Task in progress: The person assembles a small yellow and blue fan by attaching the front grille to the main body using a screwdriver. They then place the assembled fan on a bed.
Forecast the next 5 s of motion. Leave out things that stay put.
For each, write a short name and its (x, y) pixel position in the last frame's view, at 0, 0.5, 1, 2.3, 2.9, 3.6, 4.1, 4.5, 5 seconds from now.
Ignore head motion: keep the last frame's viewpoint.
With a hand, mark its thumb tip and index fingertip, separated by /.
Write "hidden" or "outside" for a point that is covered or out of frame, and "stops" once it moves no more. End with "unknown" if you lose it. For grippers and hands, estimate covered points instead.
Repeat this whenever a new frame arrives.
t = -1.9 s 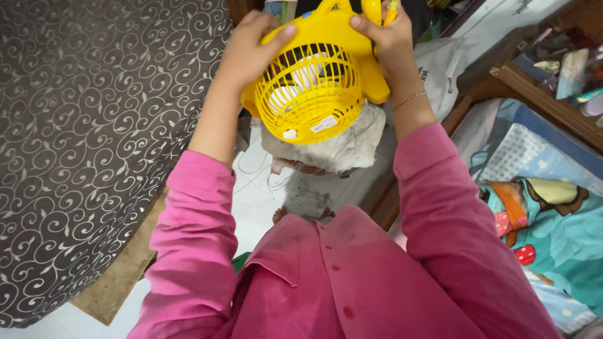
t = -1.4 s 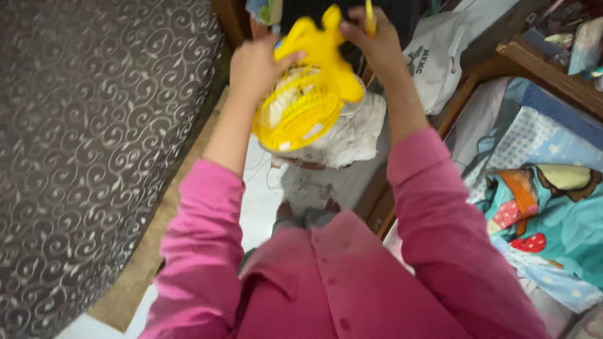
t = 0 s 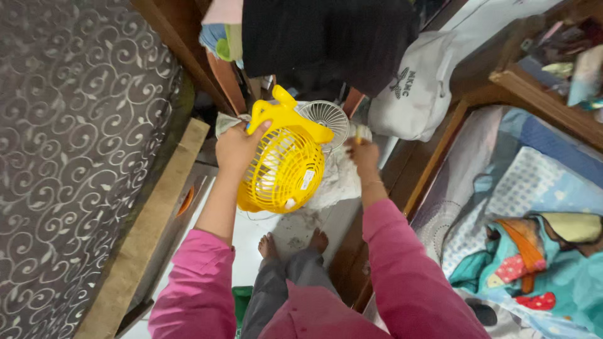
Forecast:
yellow and blue fan body: (283, 156) (286, 160) (289, 162) (295, 171) (291, 150) (292, 153) (295, 145) (291, 138) (294, 143)
yellow-handled screwdriver: (358, 137) (310, 80) (295, 74) (322, 82) (320, 131) (320, 128) (331, 132) (337, 123) (341, 127)
left hand: (270, 124)/(249, 134) (289, 111)/(262, 115) (289, 109)/(260, 103) (308, 117)/(275, 98) (296, 96)/(259, 81) (298, 101)/(264, 86) (306, 97)/(265, 81) (309, 87)/(265, 71) (309, 90)/(267, 75)
right hand: (351, 139)/(347, 140) (297, 101)/(296, 93) (289, 102)/(288, 89) (304, 100)/(318, 89) (317, 143)/(316, 113) (321, 141)/(321, 114) (330, 137)/(334, 123) (329, 133)/(349, 121) (332, 134)/(362, 125)

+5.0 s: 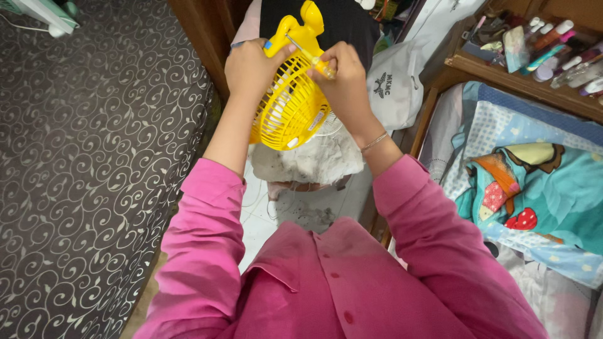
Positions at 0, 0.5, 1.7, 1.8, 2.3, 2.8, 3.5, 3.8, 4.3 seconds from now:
yellow-handled screwdriver: (317, 61) (317, 55) (317, 59) (318, 58) (315, 60) (321, 73) (311, 57) (306, 60) (313, 67)
right hand: (312, 66)/(330, 59) (315, 59)/(330, 60) (320, 59)/(330, 64) (315, 62)/(325, 68) (321, 51)/(323, 59) (319, 57)/(309, 66) (311, 65)/(317, 61) (310, 65)/(313, 64) (313, 65)/(319, 59)

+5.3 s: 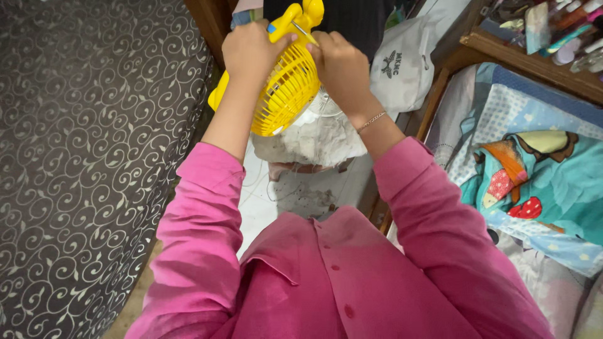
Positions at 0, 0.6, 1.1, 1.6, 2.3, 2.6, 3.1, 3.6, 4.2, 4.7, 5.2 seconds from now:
yellow and blue fan body: (283, 80) (278, 82) (279, 76) (296, 86) (272, 74) (251, 110) (250, 125) (259, 123) (290, 106) (302, 99) (310, 88)
yellow-handled screwdriver: (310, 37) (345, 28) (322, 1) (317, 59) (314, 96) (313, 105) (300, 137) (308, 133) (304, 32) (322, 20) (341, 3)
left hand: (296, 38)/(266, 34) (255, 47)/(248, 47) (252, 47)/(251, 49) (265, 20)/(264, 27) (252, 38)/(239, 34) (229, 85)/(217, 87) (227, 106)/(216, 111) (233, 100)/(226, 105) (273, 66)/(264, 75) (294, 49)/(278, 57) (304, 35)/(280, 44)
right hand: (306, 46)/(312, 46) (321, 36)/(336, 35) (298, 30)/(313, 12) (291, 21)/(301, 17) unknown

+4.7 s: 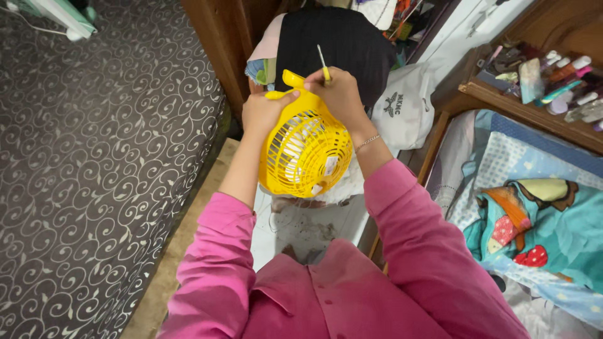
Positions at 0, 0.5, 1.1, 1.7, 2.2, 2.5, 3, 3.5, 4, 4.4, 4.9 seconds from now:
yellow and blue fan body: (303, 141) (312, 131) (318, 120) (318, 121) (313, 115) (317, 115) (308, 114) (314, 106) (322, 108) (321, 104) (319, 104)
yellow-handled screwdriver: (325, 70) (344, 55) (349, 81) (350, 83) (353, 84) (357, 82) (358, 85) (342, 92) (348, 97) (339, 89) (348, 90)
left hand: (297, 95)/(282, 100) (308, 83)/(284, 89) (312, 70)/(292, 77) (315, 71)/(295, 80) (319, 70)/(299, 68) (321, 69)/(302, 65) (321, 71)/(303, 60) (312, 85)/(309, 53) (331, 82)/(309, 65) (325, 73)/(301, 60) (328, 72)/(304, 59)
right hand: (308, 85)/(310, 83) (327, 71)/(341, 61) (348, 91)/(347, 69) (351, 93)/(347, 70) (354, 93)/(355, 77) (350, 85)/(360, 73) (354, 86)/(365, 82) (336, 105)/(344, 91) (343, 106)/(350, 91) (340, 94)/(350, 86) (347, 87)/(359, 84)

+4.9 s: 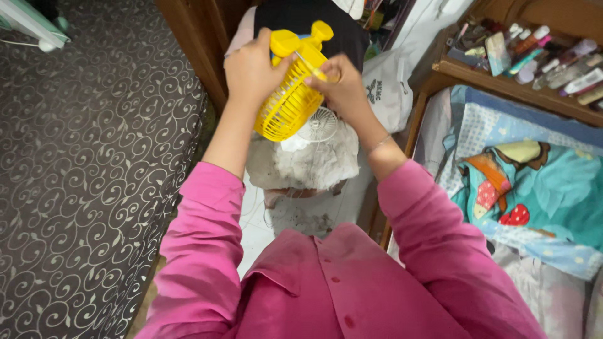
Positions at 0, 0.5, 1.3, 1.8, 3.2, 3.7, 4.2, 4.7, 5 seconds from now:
yellow and blue fan body: (289, 88) (296, 85) (296, 92) (291, 93) (293, 91) (291, 92) (293, 91) (293, 66) (300, 49)
yellow-handled screwdriver: (315, 71) (327, 67) (325, 74) (320, 76) (323, 82) (322, 83) (363, 86) (378, 61) (388, 44)
left hand: (294, 54)/(269, 43) (299, 52)/(278, 33) (303, 59)/(279, 51) (299, 61)/(278, 52) (300, 58)/(280, 43) (300, 60)/(279, 41) (294, 81)/(279, 56) (283, 111)/(282, 76) (272, 84)/(238, 37)
right hand: (314, 68)/(325, 64) (322, 62)/(336, 65) (320, 72)/(333, 69) (315, 76)/(325, 73) (322, 65)/(327, 66) (318, 69)/(314, 76) (366, 49)/(354, 70) (364, 54)/(360, 57) (375, 43)/(367, 42)

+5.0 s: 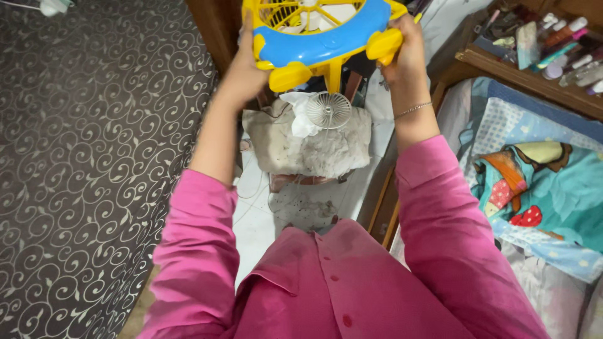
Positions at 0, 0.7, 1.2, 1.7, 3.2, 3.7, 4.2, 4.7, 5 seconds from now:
yellow and blue fan body: (316, 24) (312, 35) (263, 92) (258, 122) (320, 76) (329, 70) (328, 70) (336, 73) (339, 75)
yellow-handled screwdriver: (415, 21) (399, 41) (344, 104) (314, 156) hidden hidden hidden hidden hidden
round white fan grille: (329, 110) (329, 110) (329, 110) (329, 110) (324, 84) (334, 79) (326, 78) (333, 76) (337, 78)
left hand: (284, 63)/(248, 9) (269, 37)/(254, 25) (224, 93)/(219, 96) (230, 123)/(225, 129) (281, 70)/(280, 74) (294, 65)/(295, 68) (287, 53)/(287, 61) (313, 60)/(295, 67) (309, 54)/(293, 64)
right hand: (399, 19)/(390, 17) (368, 50)/(388, 45) (339, 100)/(335, 104) (321, 140)/(319, 131) (336, 53)/(354, 42) (348, 44)/(368, 44) (356, 40)/(365, 38) (368, 51)/(376, 50) (376, 54)/(376, 56)

